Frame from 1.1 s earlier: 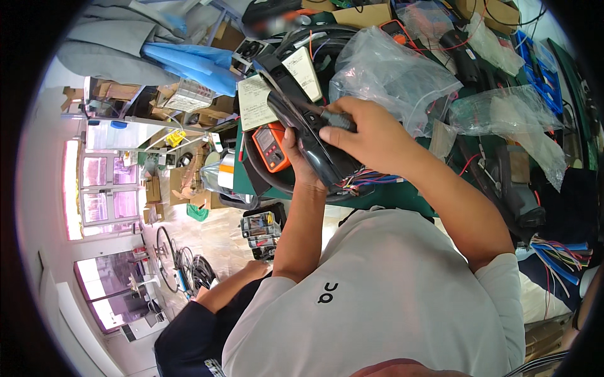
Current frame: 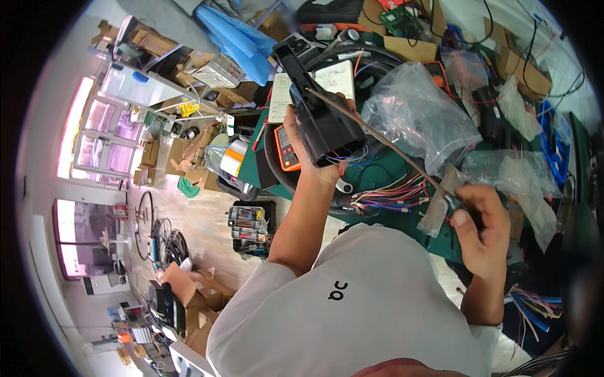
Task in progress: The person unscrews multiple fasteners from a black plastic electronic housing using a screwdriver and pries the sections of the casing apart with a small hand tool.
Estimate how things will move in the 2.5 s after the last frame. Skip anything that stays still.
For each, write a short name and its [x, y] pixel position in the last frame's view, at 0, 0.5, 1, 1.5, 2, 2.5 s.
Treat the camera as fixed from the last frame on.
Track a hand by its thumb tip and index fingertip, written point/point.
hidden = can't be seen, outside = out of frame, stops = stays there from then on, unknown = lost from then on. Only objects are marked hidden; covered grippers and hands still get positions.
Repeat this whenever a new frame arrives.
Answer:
black plastic housing: [319, 111] [303, 90] [332, 111] [391, 144] [394, 141] [407, 151]
long screwdriver with black handle: [401, 154] [424, 141] [411, 179] hidden hidden hidden
left hand: [286, 109]/[328, 92] [268, 92]/[318, 73] [302, 109]/[351, 103] [375, 145]/[399, 152] [384, 146]/[403, 151] [390, 150]/[407, 149]
right hand: [461, 209]/[462, 195] [470, 216]/[475, 199] [426, 204]/[433, 193] [414, 185]/[414, 154] [425, 183]/[436, 144] [438, 143]/[445, 116]

